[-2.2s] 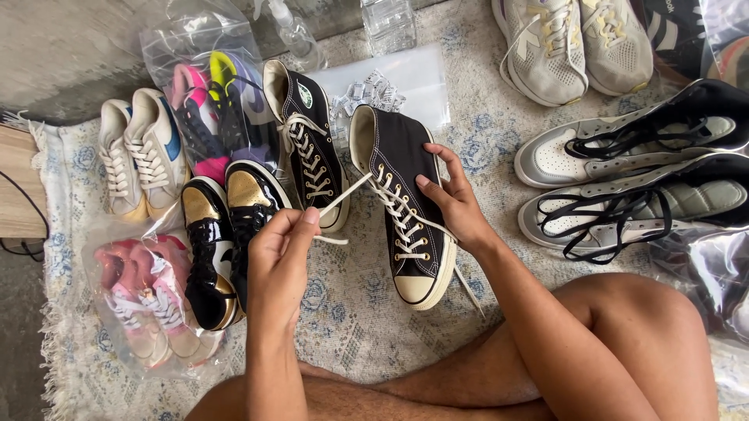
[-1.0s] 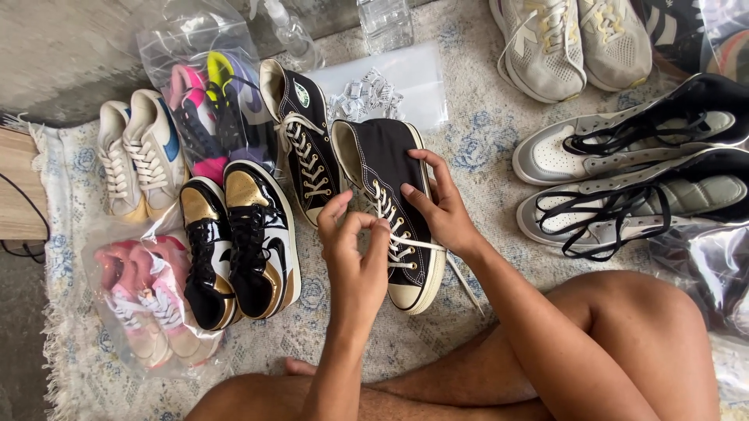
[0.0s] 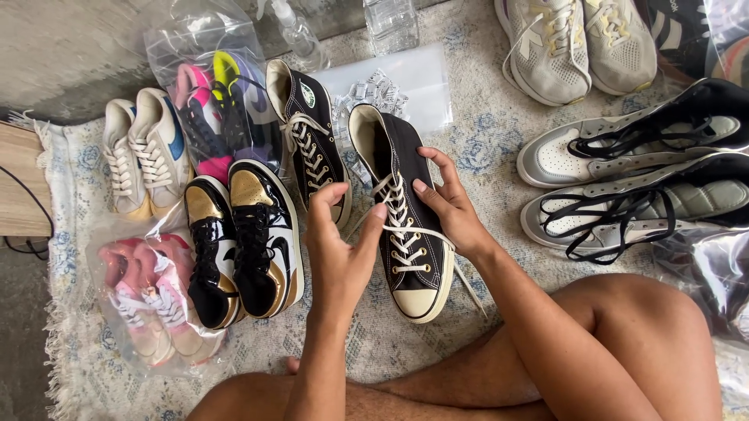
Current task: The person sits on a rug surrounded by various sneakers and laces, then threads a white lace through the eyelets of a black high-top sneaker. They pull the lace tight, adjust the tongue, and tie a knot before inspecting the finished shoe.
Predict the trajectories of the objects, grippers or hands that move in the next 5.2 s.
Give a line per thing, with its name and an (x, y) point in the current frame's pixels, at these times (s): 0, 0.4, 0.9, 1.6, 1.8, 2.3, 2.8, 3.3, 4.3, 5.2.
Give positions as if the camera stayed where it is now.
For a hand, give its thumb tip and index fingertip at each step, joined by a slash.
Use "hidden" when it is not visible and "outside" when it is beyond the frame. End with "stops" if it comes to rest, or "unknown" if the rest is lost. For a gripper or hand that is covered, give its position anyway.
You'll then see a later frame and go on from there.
black high-top sneaker: (405, 214) (402, 214) (403, 215) (420, 216) (428, 211) (455, 211) (428, 238) (417, 232) (413, 235) (424, 238)
white shoelace: (397, 220) (394, 220) (393, 222) (399, 228) (393, 234) (454, 228) (433, 247) (430, 238) (420, 241) (435, 244)
left hand: (380, 203)/(349, 186) (386, 210)/(379, 213) (369, 270)/(380, 276) (399, 244)/(395, 247) (408, 296)/(401, 314) (390, 331)/(375, 341) (415, 255)/(391, 213) (411, 239)/(395, 224) (403, 234)/(396, 232) (416, 243)/(405, 242)
right hand: (417, 181)/(420, 149) (414, 184)/(416, 150) (414, 183)/(420, 146) (430, 195)/(430, 165) (441, 189)/(435, 166) (467, 195)/(461, 200) (464, 199)/(451, 207) (460, 179)/(443, 171) (426, 207)/(437, 175) (443, 226)/(460, 230)

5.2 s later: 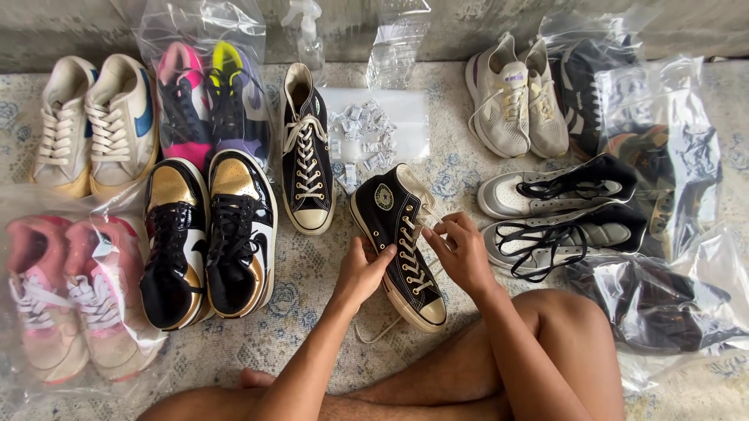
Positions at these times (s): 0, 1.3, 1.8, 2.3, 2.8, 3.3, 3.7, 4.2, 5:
black high-top sneaker: (400, 243) (391, 255) (379, 238) (392, 258) (389, 259) stops
white shoelace: (412, 248) (383, 268) (377, 248) (398, 269) (395, 275) (393, 266) stops
left hand: (394, 246)/(376, 248) (374, 250)/(362, 238) (424, 296)/(424, 291) (382, 269)/(383, 262) (399, 252)/(387, 254) (383, 258)/(388, 262) (364, 260)/(365, 273) (347, 238)/(345, 243) (371, 255)/(381, 268)
right hand: (423, 231)/(433, 238) (417, 365)/(390, 336) (381, 312)/(367, 293) (410, 264)/(413, 264) (397, 251)/(392, 231) (398, 245)/(385, 233) (390, 269)/(383, 254) (402, 284)/(398, 275) (393, 286)/(396, 287)

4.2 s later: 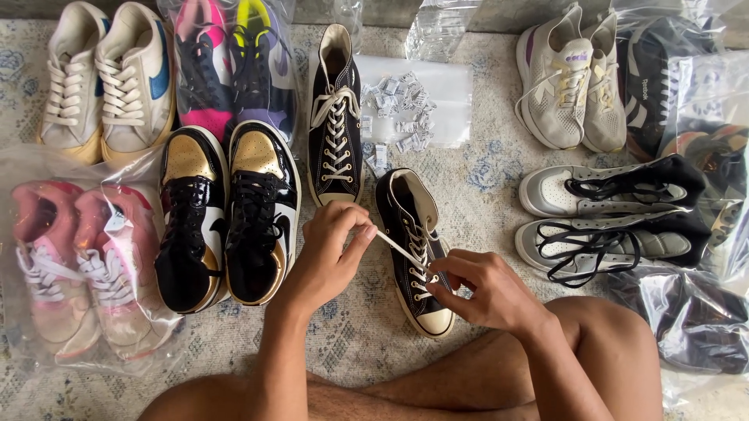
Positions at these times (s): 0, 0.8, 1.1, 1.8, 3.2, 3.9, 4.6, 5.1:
black high-top sneaker: (414, 251) (414, 251) (414, 251) (414, 251) (406, 236) (413, 239) stops
left hand: (374, 231)/(370, 236) (397, 250)/(407, 264) (352, 227)/(366, 240) (257, 185)/(276, 184) (358, 226)/(363, 228) (392, 240)/(392, 234) (397, 231)/(394, 224) (383, 222)/(382, 224)
right hand: (431, 286)/(426, 275) (420, 287)/(424, 288) (438, 298)/(434, 277) (445, 295)/(437, 285) (380, 265)/(377, 231) (409, 228)/(409, 218) (405, 234)/(398, 216) (402, 229)/(396, 227)

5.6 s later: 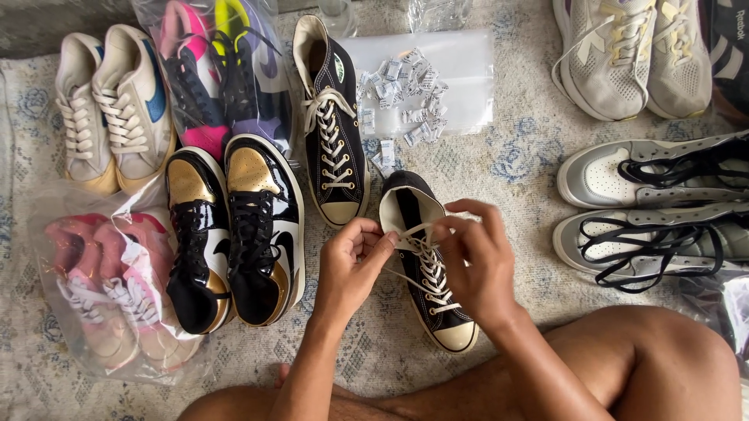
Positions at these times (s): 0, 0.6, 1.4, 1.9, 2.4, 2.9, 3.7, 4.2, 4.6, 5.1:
left hand: (390, 239)/(384, 239) (382, 239)/(380, 240) (414, 256)/(420, 210) (397, 233)/(397, 198) (422, 265)/(398, 244) (403, 254)/(407, 255) (395, 234)/(396, 222) (397, 239)/(408, 221) (405, 237)/(403, 227) (408, 242)/(382, 248)
right hand: (445, 223)/(440, 222) (503, 187)/(492, 187) (513, 193)/(502, 186) (458, 223)/(460, 216) (424, 239)/(418, 235) (430, 224)/(429, 222) (498, 195)/(490, 195) (522, 217)/(517, 221) (515, 272)/(509, 277) (447, 394)/(411, 375)

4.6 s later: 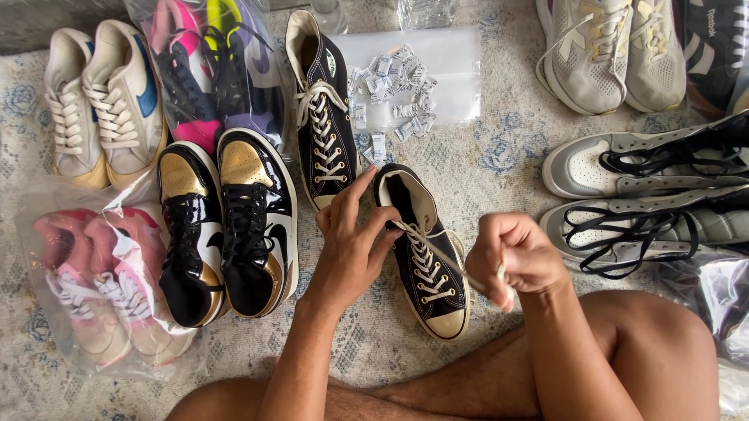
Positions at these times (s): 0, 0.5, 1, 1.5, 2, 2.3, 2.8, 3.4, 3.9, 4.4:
white shoelace: (424, 251) (418, 259) (422, 264) (414, 265) (411, 276) (411, 280) (414, 276) (423, 261) (416, 255) (409, 251)
left hand: (398, 228)/(397, 218) (402, 232)/(376, 240) (418, 263)/(415, 270) (385, 288)/(389, 302) (382, 274)/(380, 294) (400, 313)/(394, 320) (389, 313)/(384, 333) (411, 242)/(404, 222) (395, 241)/(397, 235) (376, 247)/(386, 243)
right hand: (507, 258)/(501, 263) (444, 377)/(408, 360) (427, 266)/(433, 266) (429, 289)/(431, 292) (442, 275)/(445, 280) (447, 311)/(443, 307) (486, 322)/(468, 327) (420, 271)/(431, 220) (408, 272)/(421, 214) (405, 277)/(415, 218)

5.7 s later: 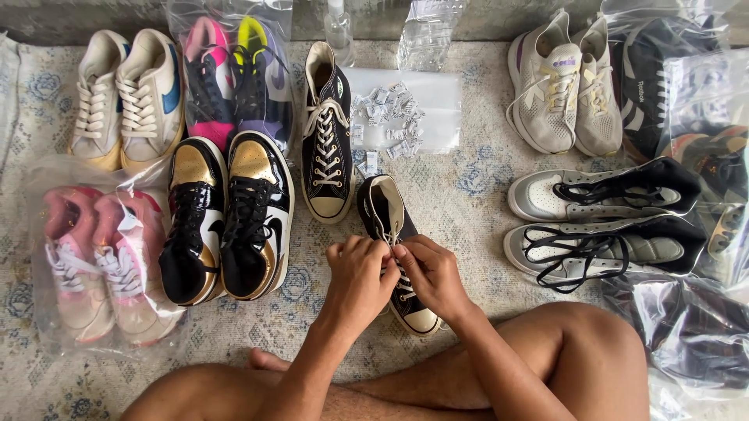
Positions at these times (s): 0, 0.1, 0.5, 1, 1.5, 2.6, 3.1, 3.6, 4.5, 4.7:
white shoelace: (398, 260) (397, 260) (390, 257) (393, 255) (394, 260) (384, 275) (388, 258) (394, 256) stops
left hand: (393, 263)/(388, 267) (395, 263)/(390, 266) (376, 254)/(377, 258) (394, 245)/(385, 256) (395, 257)/(395, 264) (373, 263)/(395, 255) (389, 242)/(396, 240) (395, 257)/(396, 248) (394, 245)/(379, 235) (392, 246)/(379, 232)
right hand: (399, 247)/(389, 253) (396, 248)/(387, 255) (392, 251)/(388, 257) (394, 259)/(393, 265) (399, 270)/(395, 270) (391, 299)/(393, 300) (396, 276)/(398, 290) (393, 253)/(406, 249) (403, 236)/(397, 241) (409, 239)/(399, 243)

